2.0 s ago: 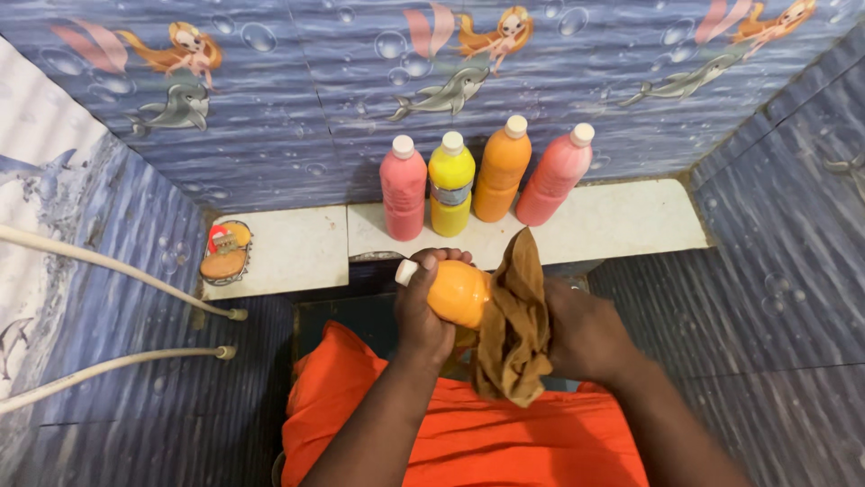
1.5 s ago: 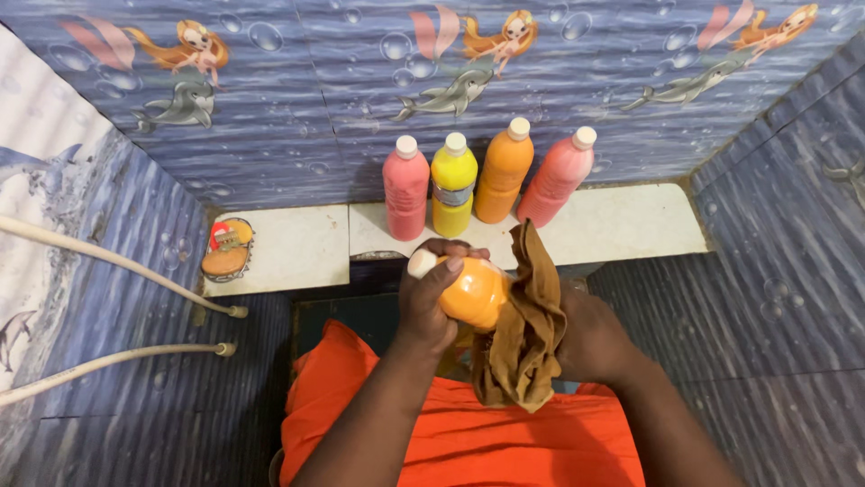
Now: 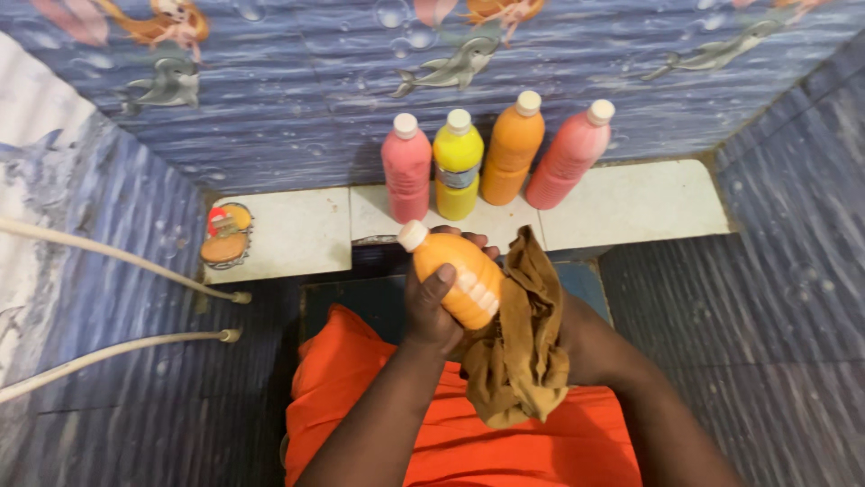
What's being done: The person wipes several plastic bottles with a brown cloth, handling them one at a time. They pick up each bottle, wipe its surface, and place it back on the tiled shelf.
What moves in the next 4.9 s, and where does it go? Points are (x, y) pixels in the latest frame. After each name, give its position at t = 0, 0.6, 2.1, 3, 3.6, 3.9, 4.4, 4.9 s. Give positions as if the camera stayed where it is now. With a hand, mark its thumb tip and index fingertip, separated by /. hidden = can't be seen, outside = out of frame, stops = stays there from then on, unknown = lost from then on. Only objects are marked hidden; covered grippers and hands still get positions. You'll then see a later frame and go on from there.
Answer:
light orange ribbed plastic bottle: (473, 294) (475, 293) (483, 286) (477, 290) (469, 273) (474, 284) (470, 279) (462, 286)
brown cloth: (520, 338) (521, 339) (540, 322) (535, 326) (511, 306) (528, 320) (521, 321) (517, 325)
left hand: (445, 272)/(455, 235) (449, 273)/(458, 235) (437, 254)/(453, 225) (434, 255)/(451, 231) (425, 242)/(427, 226) (437, 256)/(439, 226) (441, 234)/(439, 221) (425, 253)/(430, 232)
right hand: (505, 363)/(497, 276) (508, 354)/(500, 285) (531, 344)/(507, 287) (520, 345)/(502, 281) (506, 319)/(523, 271) (518, 349)/(509, 283) (508, 337)/(503, 278) (511, 352)/(500, 286)

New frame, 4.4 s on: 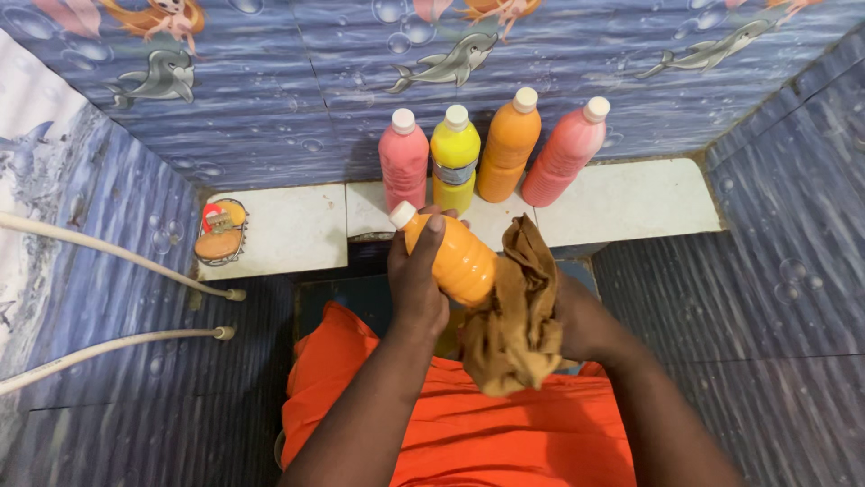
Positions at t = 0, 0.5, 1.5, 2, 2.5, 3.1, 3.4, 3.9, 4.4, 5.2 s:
light orange ribbed plastic bottle: (466, 269) (458, 277) (466, 282) (470, 278) (473, 270) (473, 262) (476, 268) (457, 260) (476, 266) (513, 275)
brown cloth: (516, 311) (513, 315) (517, 317) (562, 302) (563, 275) (511, 308) (535, 305) (491, 315) (565, 303) (582, 309)
left hand: (437, 224)/(435, 212) (422, 243)/(426, 223) (450, 265)/(453, 220) (438, 261)/(454, 209) (478, 247)/(455, 204) (481, 247)/(462, 204) (455, 239)/(456, 198) (419, 230)/(432, 202) (439, 244)/(443, 193) (541, 307)/(505, 220)
right hand: (504, 327)/(499, 269) (507, 342)/(496, 277) (506, 333)/(494, 272) (547, 308)/(532, 272) (571, 313)/(576, 216) (491, 330)/(509, 238) (529, 336)/(509, 257) (490, 322)/(510, 257) (579, 273)/(552, 255) (576, 302)/(547, 281)

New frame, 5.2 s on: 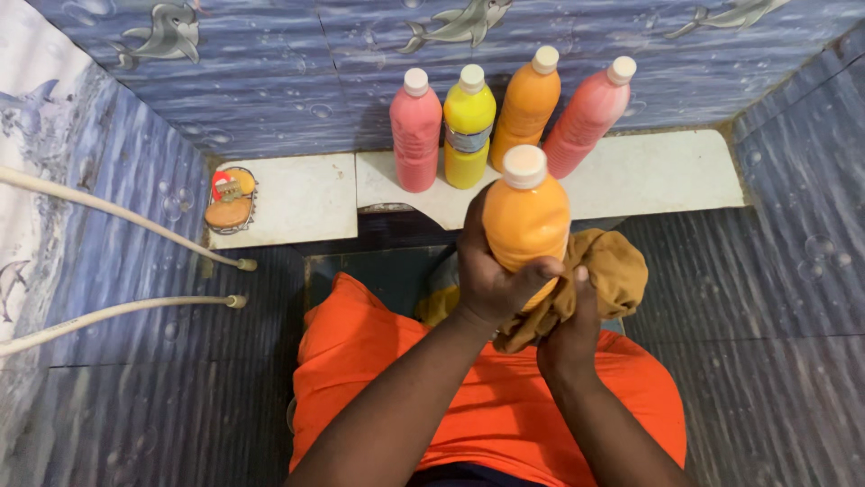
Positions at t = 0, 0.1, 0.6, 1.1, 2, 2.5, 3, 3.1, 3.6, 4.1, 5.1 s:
light orange ribbed plastic bottle: (527, 241) (542, 236) (526, 275) (535, 291) (552, 268) (551, 253) (545, 235) (534, 232) (530, 259) (537, 244) (537, 233)
brown cloth: (595, 280) (602, 276) (605, 200) (638, 196) (677, 176) (669, 195) (646, 205) (636, 209) (611, 216) (626, 212) (633, 205)
left hand: (556, 272)/(519, 185) (539, 255)/(526, 188) (527, 250)/(534, 199) (551, 272)/(566, 227) (540, 310)/(545, 244) (532, 320)/(553, 274) (547, 313)/(525, 237) (552, 304)/(523, 228) (491, 301)/(545, 273) (545, 276)/(551, 248) (544, 273)/(521, 235)
right hand: (589, 272)/(559, 251) (577, 279)/(572, 244) (547, 223)/(566, 170) (585, 215)/(594, 168) (633, 186)/(618, 169) (624, 198)/(607, 164) (583, 209)/(592, 179) (570, 211)/(587, 178) (597, 234)/(546, 176) (582, 211)/(568, 182) (584, 201)/(576, 176)

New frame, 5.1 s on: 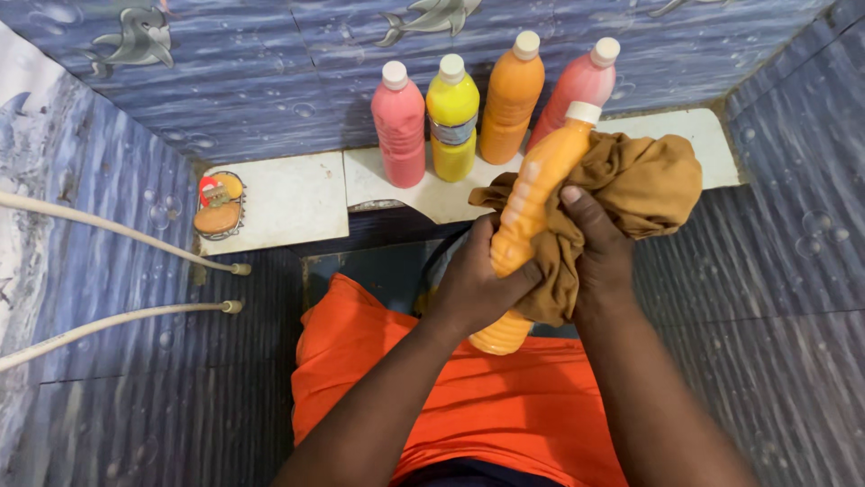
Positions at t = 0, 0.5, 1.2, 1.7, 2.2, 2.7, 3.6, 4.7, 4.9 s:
light orange ribbed plastic bottle: (527, 227) (512, 228) (539, 275) (479, 221) (533, 255) (533, 250) (504, 216) (661, 208) (762, 139)
brown cloth: (622, 196) (594, 218) (670, 161) (563, 290) (587, 267) (628, 240) (536, 153) (528, 246) (540, 278)
left hand: (536, 267)/(513, 229) (496, 229)/(524, 214) (518, 274)/(541, 251) (456, 231)/(478, 204) (565, 321)/(523, 209) (555, 301)/(546, 208) (522, 237)/(512, 187) (505, 220)/(507, 211) (515, 245)/(524, 245)
right hand: (572, 194)/(564, 168) (556, 236)/(560, 192) (602, 179)/(629, 148) (537, 301)/(535, 279) (555, 254)/(529, 239) (639, 230)/(617, 204) (515, 272)/(538, 191) (616, 227)/(652, 197) (717, 138)/(768, 117)

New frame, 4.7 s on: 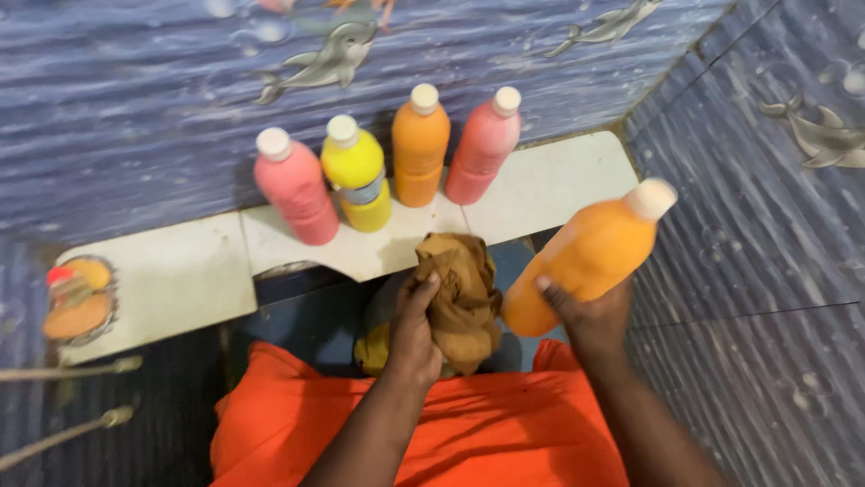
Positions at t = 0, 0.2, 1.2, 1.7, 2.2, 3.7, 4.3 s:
light orange ribbed plastic bottle: (581, 265) (666, 166) (660, 100) (657, 95) (646, 94) (655, 103) (655, 103)
brown cloth: (459, 300) (478, 326) (516, 298) (511, 299) (505, 306) (473, 318) (487, 336)
left hand: (431, 278)/(435, 263) (448, 297)/(459, 290) (492, 273)/(498, 260) (484, 276)/(492, 258) (478, 281)/(484, 267) (471, 340)/(438, 289) (448, 321)/(445, 333)
right hand: (542, 280)/(573, 243) (625, 178)/(667, 153) (610, 138)/(645, 137) (604, 142)/(647, 142) (614, 142)/(639, 149) (501, 313)/(463, 294) (509, 314)/(481, 300)

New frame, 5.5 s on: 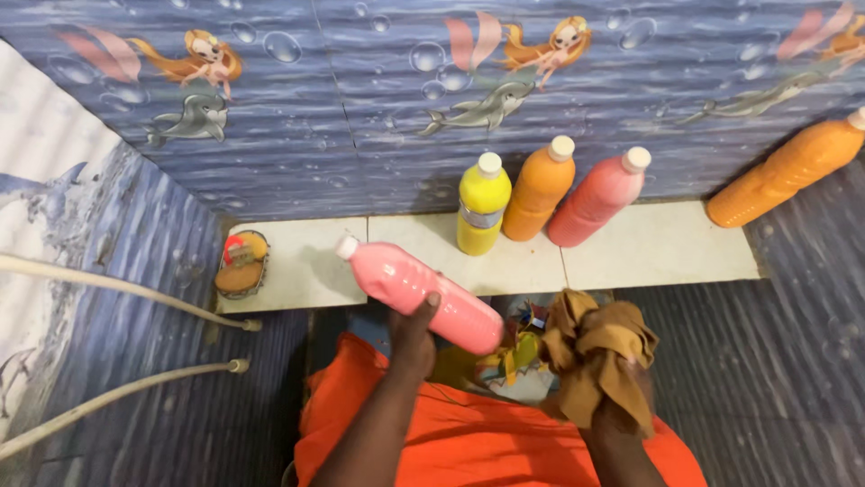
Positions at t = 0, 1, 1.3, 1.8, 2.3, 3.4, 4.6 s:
brown cloth: (597, 354) (561, 423) (571, 401) (572, 406) (568, 399) (580, 404) (573, 425)
pink plastic bottle: (426, 298) (507, 360) (520, 362) (525, 378) (529, 372) (516, 364) (555, 412)
left hand: (434, 298)/(422, 274) (462, 347)/(508, 316) (522, 374)/(518, 323) (503, 377)/(523, 327) (530, 364)/(521, 320) (511, 331)/(505, 312) (502, 382)/(524, 300)
right hand: (612, 347)/(595, 307) (544, 459)/(561, 406) (529, 446)/(539, 408) (545, 425)/(547, 351) (522, 439)/(577, 359) (535, 443)/(596, 356) (605, 401)/(569, 364)

